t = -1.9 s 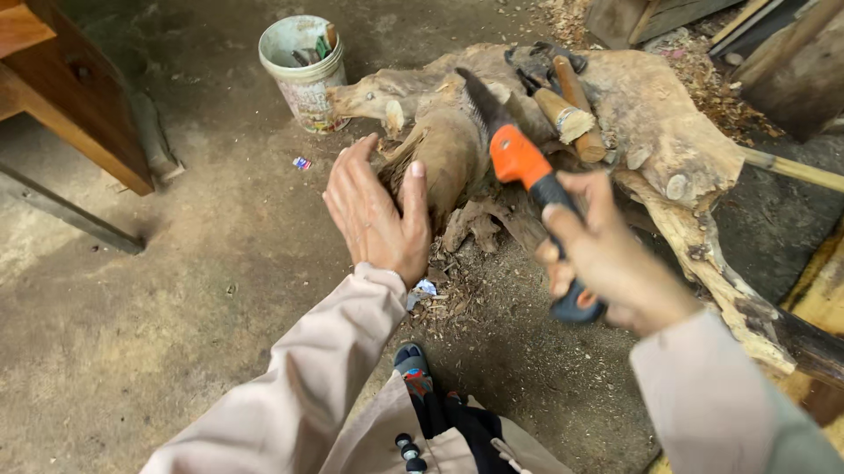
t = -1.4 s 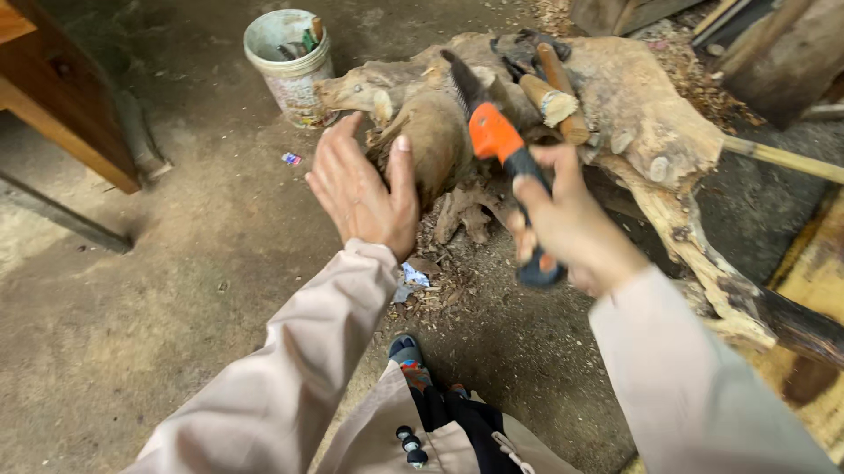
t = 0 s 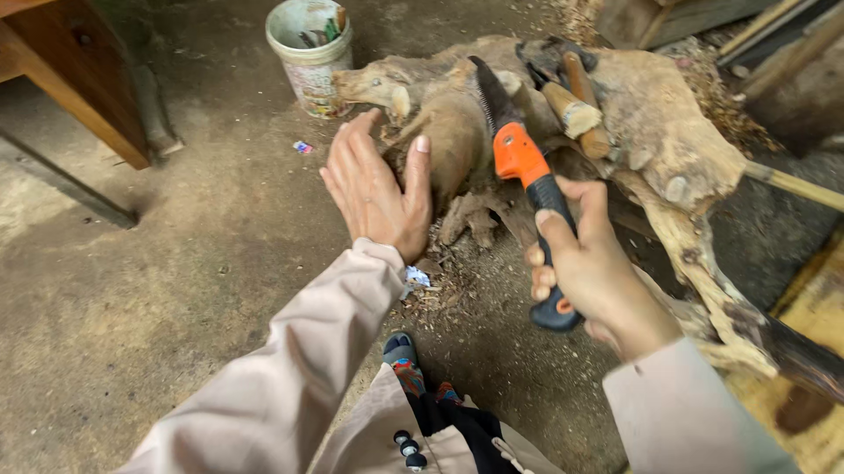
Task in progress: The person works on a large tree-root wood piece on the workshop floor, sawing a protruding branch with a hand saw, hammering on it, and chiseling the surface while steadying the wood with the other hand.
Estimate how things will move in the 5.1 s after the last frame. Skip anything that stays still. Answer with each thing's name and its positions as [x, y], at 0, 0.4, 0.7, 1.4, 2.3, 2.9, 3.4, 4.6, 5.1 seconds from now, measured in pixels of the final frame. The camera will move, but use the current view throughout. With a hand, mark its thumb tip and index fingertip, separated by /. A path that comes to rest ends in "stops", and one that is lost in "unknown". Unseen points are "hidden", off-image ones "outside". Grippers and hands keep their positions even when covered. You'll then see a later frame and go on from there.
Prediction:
orange and black folding hand saw: [520, 155] [496, 109] [500, 122] [500, 117] [494, 97] [499, 127] [505, 122] outside outside
left hand: [423, 144]/[375, 113] [429, 146]/[379, 114] [429, 150]/[383, 118] [428, 153]/[382, 119] [428, 152]/[379, 118] [426, 153]/[380, 119] [428, 157]/[379, 120] [467, 32]/[470, 59] [394, 95]/[374, 120]
right hand: [537, 212]/[548, 191] [501, 149]/[518, 134] [512, 174]/[527, 160] [507, 165]/[520, 149] [499, 135]/[514, 124] [506, 184]/[521, 168] [514, 168]/[530, 154] [530, 89]/[510, 78] [556, 82]/[572, 102]

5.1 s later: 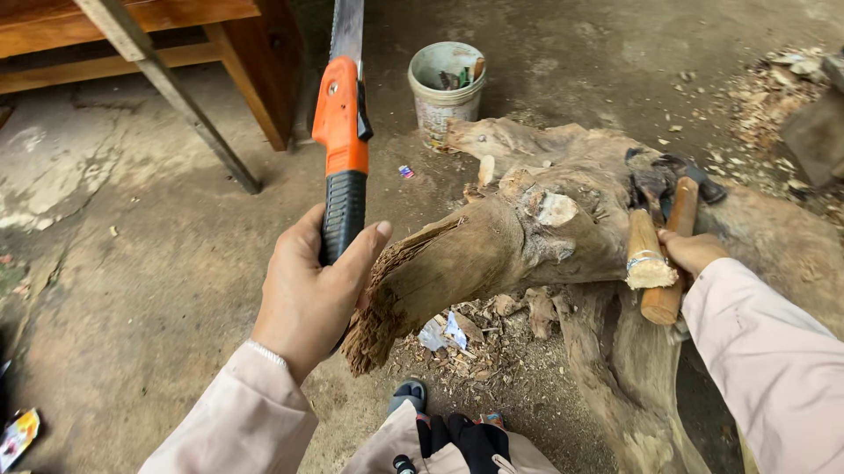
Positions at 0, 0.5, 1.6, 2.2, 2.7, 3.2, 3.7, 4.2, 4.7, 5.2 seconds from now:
orange and black folding hand saw: [342, 118] [306, 128] [121, 114] [77, 68] [133, 43] [157, 53] [226, 54] [465, 76] [619, 217] [612, 224]
claw hammer with wooden handle: [678, 230] [748, 208] [653, 228] [711, 217] [732, 207] [757, 198] [759, 203] [772, 297] outside outside
left hand: [386, 227]/[367, 241] [357, 229]/[338, 232] [214, 203]/[195, 215] [179, 147]/[149, 167] [228, 116]/[202, 139] [245, 117]/[222, 133] [298, 141]/[276, 159] [484, 191]/[462, 191] [634, 271]/[591, 247] [638, 281]/[599, 250]
right hand: [659, 218]/[677, 244] [701, 194]/[707, 203] [685, 214]/[679, 234] [714, 215]/[698, 232] [734, 200]/[712, 210] [758, 195]/[736, 201] [746, 196]/[718, 208] [757, 292]/[743, 298] outside outside

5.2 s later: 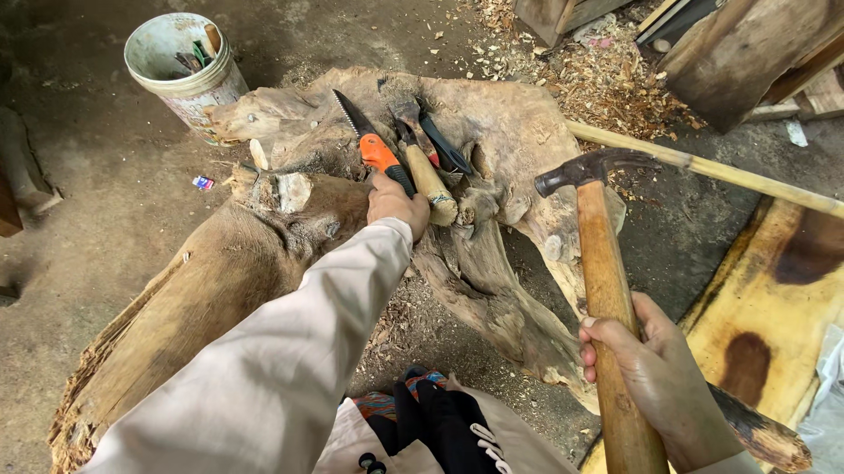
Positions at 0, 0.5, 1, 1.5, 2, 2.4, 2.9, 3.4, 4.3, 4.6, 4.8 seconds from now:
orange and black folding hand saw: [378, 154] [380, 148] [376, 135] stops
claw hammer with wooden handle: [608, 290] [600, 270] [550, 205] [406, 234] [418, 210] [444, 216] [433, 175] [406, 168] [401, 250] [429, 156] [396, 241]
left hand: [423, 195]/[382, 182] [424, 210]/[394, 178] [436, 356]/[431, 313] outside outside outside outside outside [22, 369]/[2, 368] outside outside
right hand: [590, 321]/[589, 312] [589, 293]/[580, 294] [560, 203]/[530, 216] [395, 206]/[387, 237] [413, 199]/[402, 205] [437, 200]/[422, 202] [429, 183]/[415, 203] [399, 185]/[403, 202] [404, 237]/[404, 254] [416, 156]/[415, 174] [397, 231]/[403, 249]

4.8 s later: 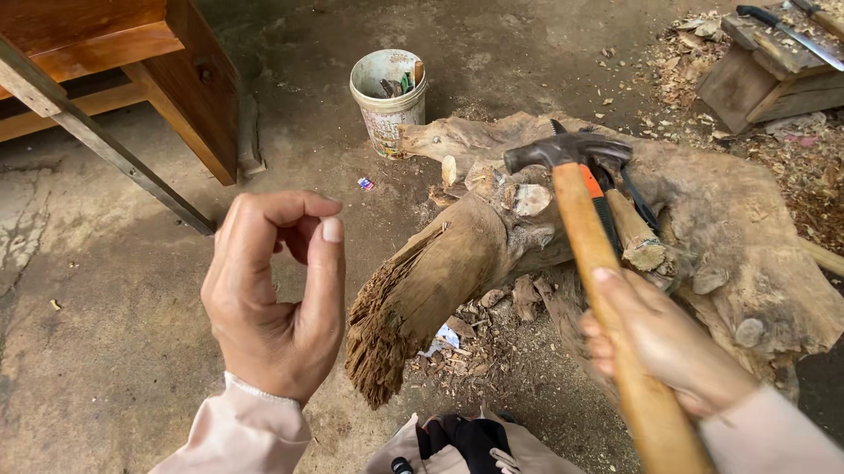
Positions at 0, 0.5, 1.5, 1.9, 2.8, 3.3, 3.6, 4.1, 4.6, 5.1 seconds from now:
claw hammer with wooden handle: [604, 283] [676, 257] [764, 223] outside [727, 201] [699, 195] [651, 248] [732, 270] [727, 203] [683, 198]
left hand: [328, 207]/[327, 205] [320, 182]/[317, 188] [484, 165]/[484, 148] [454, 167]/[448, 162] [230, 174]/[227, 166] [186, 127]/[185, 126] [167, 118]/[169, 115] [221, 91]/[229, 89] [422, 268]/[418, 258] [421, 273]/[410, 261]
right hand: [613, 274]/[605, 293] [657, 255]/[643, 281] [662, 245]/[663, 261] [738, 279]/[709, 253] [724, 165]/[671, 205] [724, 163]/[674, 200] [637, 224]/[610, 262] [727, 259]/[689, 288] [702, 212]/[730, 201] [656, 219]/[695, 192]

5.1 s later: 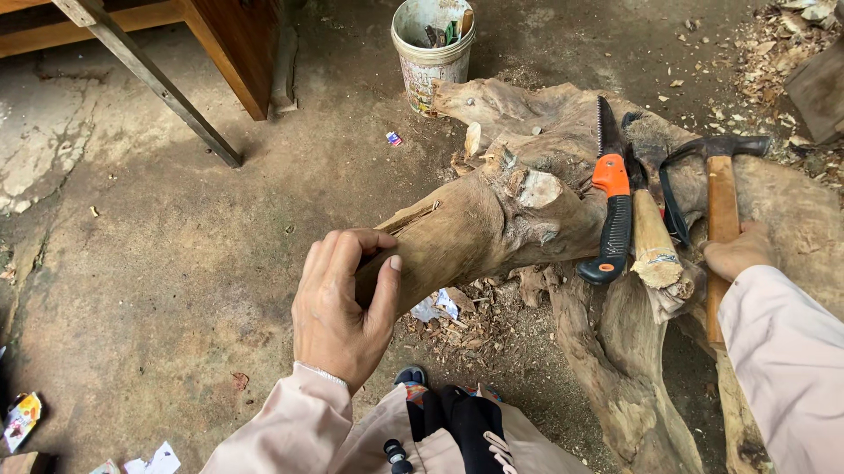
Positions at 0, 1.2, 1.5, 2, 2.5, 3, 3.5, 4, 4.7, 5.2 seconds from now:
orange and black folding hand saw: [611, 176] [613, 164] [651, 142] [532, 235] [507, 266] [487, 300] [507, 318] [500, 316] [508, 246] [495, 234]
claw hammer with wooden handle: [723, 224] [724, 245] stops
left hand: [394, 262]/[384, 247] [389, 255]/[383, 246] [388, 263]/[381, 248] [386, 293]/[382, 272] [378, 313]/[362, 260] [376, 326]/[357, 262] [377, 334]/[361, 266] [377, 336]/[363, 266] stops
right hand: [690, 234]/[746, 211] [611, 191]/[651, 193] [669, 182]/[665, 203] [570, 305]/[563, 316] [539, 340]/[540, 368] [515, 361]/[519, 393] [536, 406]/[538, 419] [526, 395]/[532, 421] [539, 308]/[545, 347] [531, 292]/[533, 322]

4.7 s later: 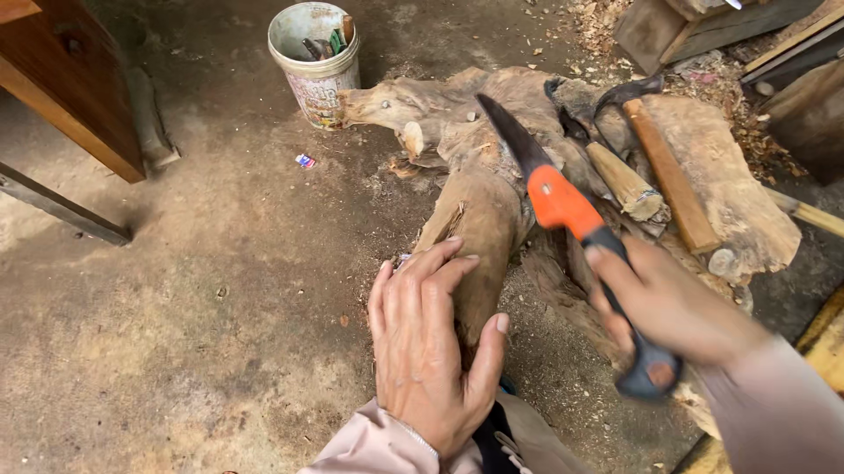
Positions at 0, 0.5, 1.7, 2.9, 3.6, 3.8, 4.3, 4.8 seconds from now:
orange and black folding hand saw: [563, 203] [553, 194] [587, 267] [564, 231] [546, 226] [564, 268] [574, 238] [582, 231]
left hand: [492, 321]/[462, 262] [491, 324]/[463, 263] [489, 325]/[458, 263] [470, 306]/[447, 252] [460, 306]/[442, 254] [459, 302]/[438, 252] [460, 295]/[435, 243] [467, 298]/[439, 245]
right hand: [581, 254]/[594, 286] [572, 242]/[581, 267] [609, 337]/[618, 352] [575, 282]/[580, 312] [551, 273]/[549, 287] [571, 318]/[567, 324] [591, 293]/[591, 306] [598, 279]/[607, 299]

